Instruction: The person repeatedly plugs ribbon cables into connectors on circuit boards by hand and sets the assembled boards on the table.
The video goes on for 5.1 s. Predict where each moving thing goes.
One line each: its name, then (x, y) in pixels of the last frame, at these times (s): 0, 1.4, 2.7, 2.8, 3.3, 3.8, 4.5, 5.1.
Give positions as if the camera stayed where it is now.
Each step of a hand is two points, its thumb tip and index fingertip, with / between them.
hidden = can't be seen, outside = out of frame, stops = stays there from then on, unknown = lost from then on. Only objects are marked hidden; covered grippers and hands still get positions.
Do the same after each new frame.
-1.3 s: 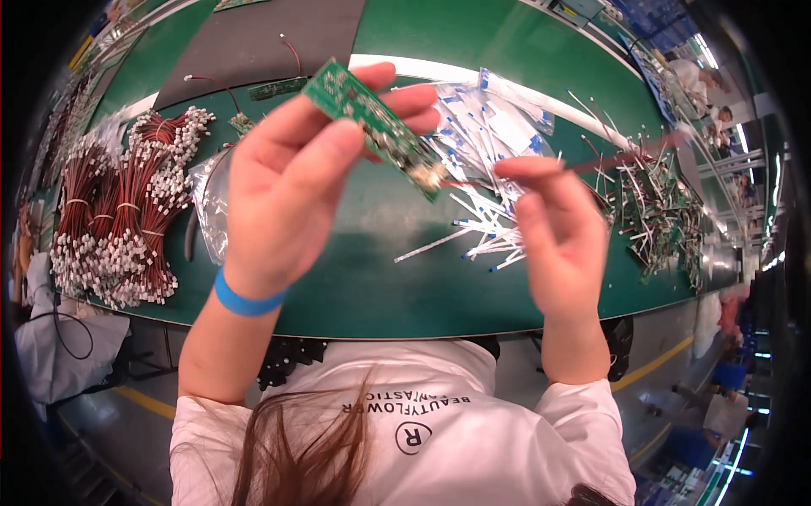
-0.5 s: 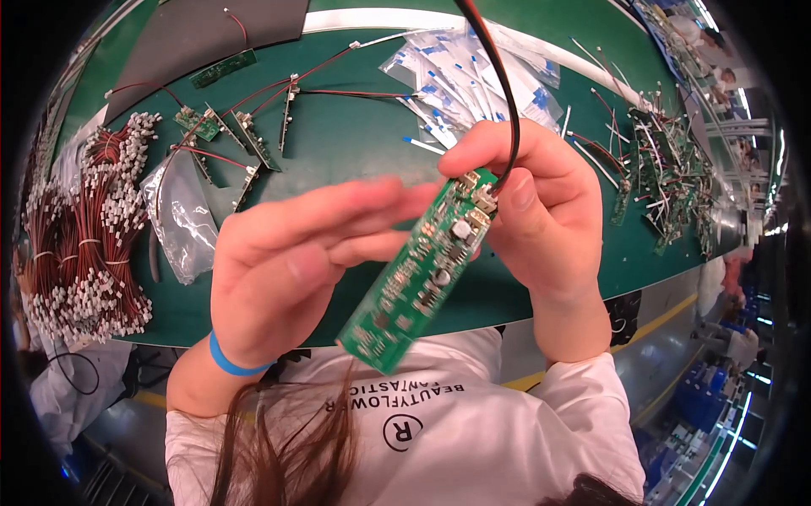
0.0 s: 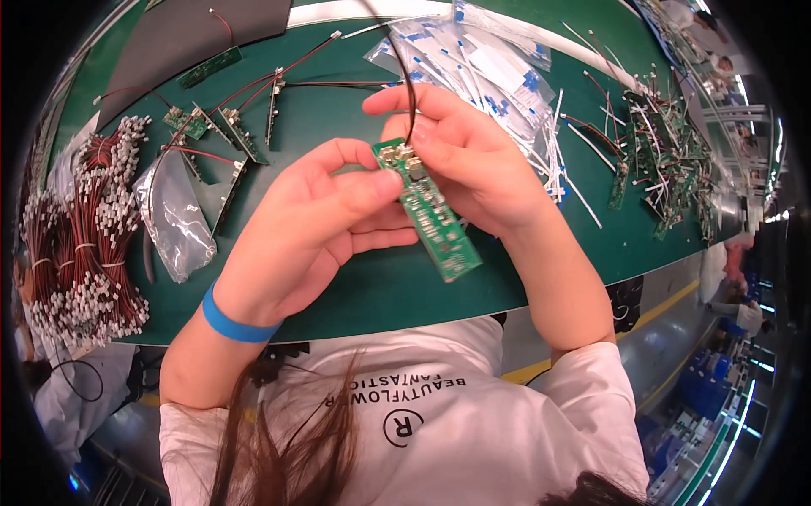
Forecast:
green circuit board with red-black wire: (427, 209) (307, 208) (366, 224) stops
white ribbon cable with blue tips: hidden (400, 191) (438, 221) (439, 223) stops
left hand: (388, 160)/(401, 160) (318, 150)/(328, 155) (388, 239)/(353, 179) (391, 243)/(355, 182) (401, 259)/(359, 188) (395, 261)/(362, 190) stops
right hand: (421, 124)/(377, 108) (406, 195)/(413, 187) (406, 242)/(420, 221) (405, 244)/(419, 222) (410, 242)/(421, 216) (408, 247)/(422, 225) (412, 241)/(424, 223) (409, 240)/(417, 224)

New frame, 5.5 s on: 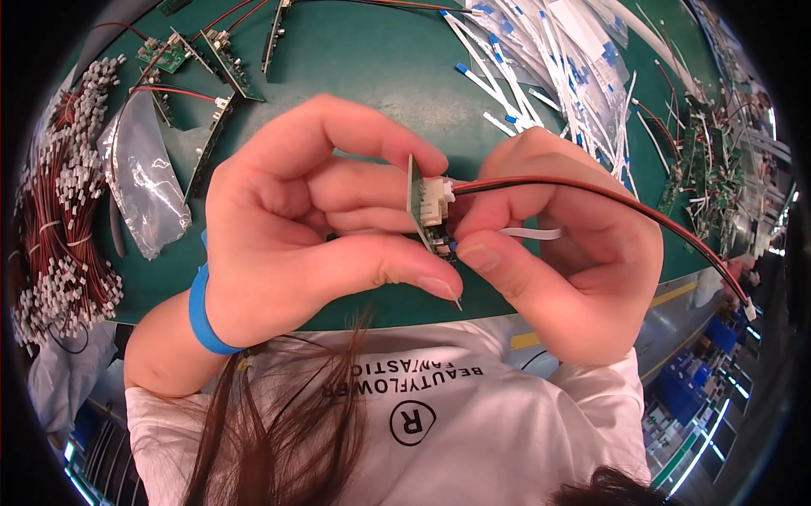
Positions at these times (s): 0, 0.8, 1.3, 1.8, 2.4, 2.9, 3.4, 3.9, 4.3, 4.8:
green circuit board with red-black wire: (431, 224) (428, 214) (427, 218) (430, 219) (432, 203) (731, 154) hidden hidden hidden hidden
green circuit board with red-black wire: (274, 38) (274, 38) (274, 38) (274, 38) (274, 38) (259, 7) (286, 31) (367, 67) (358, 48) (439, 157)
white ribbon cable with blue tips: (528, 233) (520, 234) (517, 221) (517, 230) (518, 206) hidden hidden hidden hidden hidden
white ribbon cable with blue tips: hidden hidden hidden hidden hidden hidden hidden hidden (547, 45) (544, 215)
left hand: (459, 294)/(417, 142) (444, 266)/(406, 140) (439, 274)/(411, 123) (440, 266)/(411, 132) (427, 248)/(425, 131) (260, 19)/(231, 26) (318, 5)/(328, 11) (376, 36)/(398, 29) outside/(370, 9) (430, 102)/(476, 107)
right hand: (471, 254)/(483, 231) (457, 238)/(475, 226) (486, 257)/(482, 183) (469, 254)/(466, 214) (470, 232)/(471, 172) (740, 151)/(735, 156) (536, 131)/(544, 113) (489, 98)/(493, 97) (556, 56)/(568, 61) (527, 223)/(540, 192)

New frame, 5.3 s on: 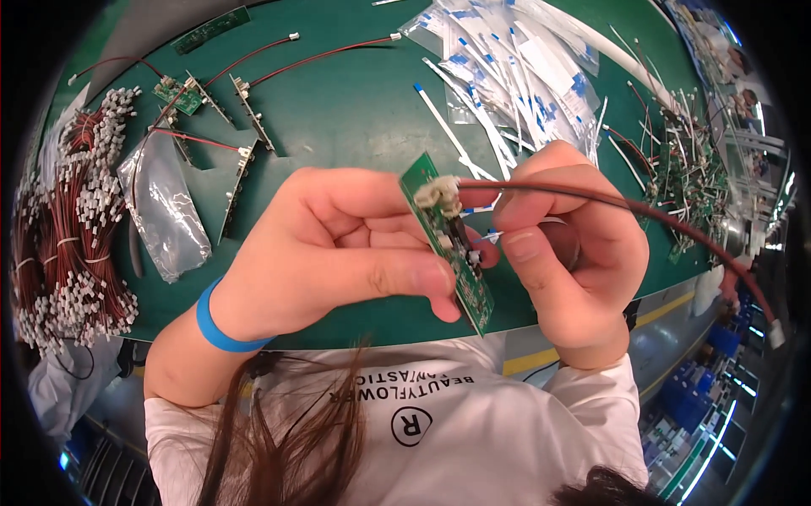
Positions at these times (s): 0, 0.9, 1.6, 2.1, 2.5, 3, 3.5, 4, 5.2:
white ribbon cable with blue tips: (539, 223) (556, 245) (553, 248) (554, 249) (477, 260) (517, 249) (515, 251) (537, 245) (545, 234)
left hand: (438, 278)/(466, 208) (457, 335)/(475, 229) (452, 310)/(458, 253) (450, 310)/(457, 252) (456, 304)/(463, 240) (459, 286)/(458, 253) (450, 275)/(460, 252) (444, 258)/(456, 238) (445, 263)/(456, 235)
right hand: (504, 239)/(507, 216) (499, 269)/(517, 241) (489, 275)/(519, 249) (484, 269)/(513, 238) (485, 256)/(495, 229) (476, 256)/(490, 243) (472, 254)/(488, 238) (466, 245)/(479, 202) (475, 242)/(478, 208)

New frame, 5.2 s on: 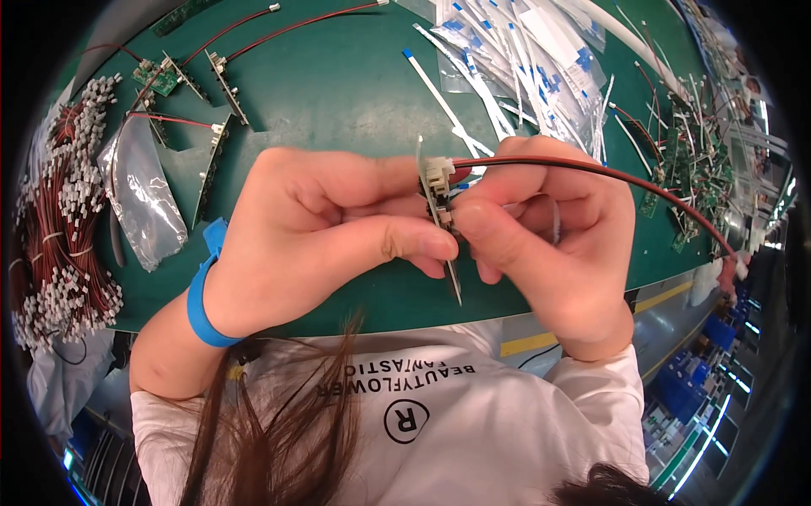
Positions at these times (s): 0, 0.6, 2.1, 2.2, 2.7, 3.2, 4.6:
green circuit board with red-black wire: (229, 89) (229, 89) (201, 40) (234, 34) (314, 75) (338, 144) (429, 219)
white ribbon cable with blue tips: hidden hidden hidden hidden hidden (443, 134) (540, 243)
left hand: (434, 243)/(448, 211) (443, 272)/(458, 235) (178, 5)/outside outside (254, 21)/(319, 12) (284, 75)/(350, 55) (421, 349)/(434, 172)
right hand: (469, 219)/(473, 179) (473, 234)/(484, 221) (740, 202)/(745, 205) (673, 177)/(677, 176) (509, 68)/(517, 57) (509, 173)/(516, 166) (476, 275)/(509, 244)

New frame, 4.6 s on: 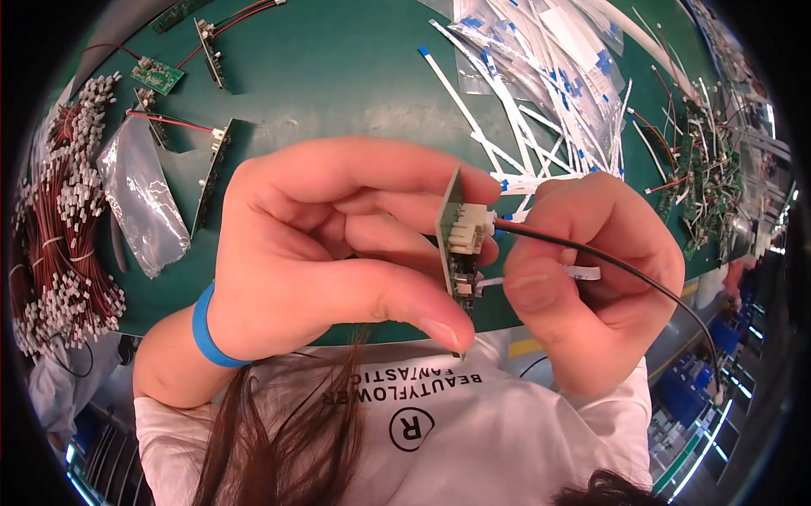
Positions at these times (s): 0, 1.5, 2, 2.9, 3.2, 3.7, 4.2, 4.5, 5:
green circuit board with red-black wire: (459, 253) (459, 246) (456, 247) (443, 247) (447, 238) (447, 246) (445, 239) (448, 251) (453, 236)
white ribbon cable with blue tips: (570, 272) (570, 267) (560, 269) (548, 253) (550, 259) (541, 264) (542, 257) stops
left hand: (444, 388)/(458, 189) (438, 354)/(454, 182) (436, 341)/(452, 181) (442, 303)/(447, 167) (411, 297)/(431, 166) (444, 319)/(445, 187) (444, 299)/(442, 177) (430, 303)/(428, 166) (443, 277)/(446, 176)
right hand: (503, 306)/(536, 269) (487, 281)/(515, 244) (485, 306)/(513, 249) (492, 269)/(497, 229) (499, 310)/(498, 246) (487, 281)/(487, 232) (485, 279)/(491, 228) (494, 291)/(492, 247) (475, 269)/(495, 241)

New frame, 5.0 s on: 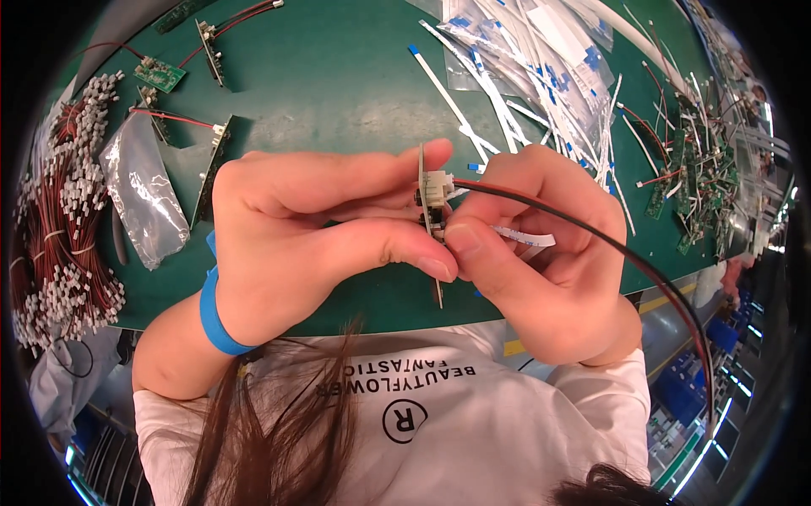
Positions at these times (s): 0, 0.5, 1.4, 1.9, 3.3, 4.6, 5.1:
green circuit board with red-black wire: (212, 171) (252, 144) (337, 103) (339, 128) (415, 207) (420, 223) (420, 224)
white ribbon cable with blue tips: hidden hidden (461, 52) (416, 108) (487, 231) (482, 231) (478, 231)
left hand: (425, 262)/(429, 167) (225, 146)/(197, 140) (327, 92)/(341, 69) (346, 150)/(358, 92) (402, 273)/(410, 153) (405, 266)/(417, 159) (399, 265)/(415, 161)
right hand: (455, 252)/(474, 227) (723, 163)/(719, 159) (495, 68)/(500, 52) (443, 130)/(449, 134) (470, 240)/(476, 243) (462, 239)/(453, 239) (460, 231)/(459, 244)

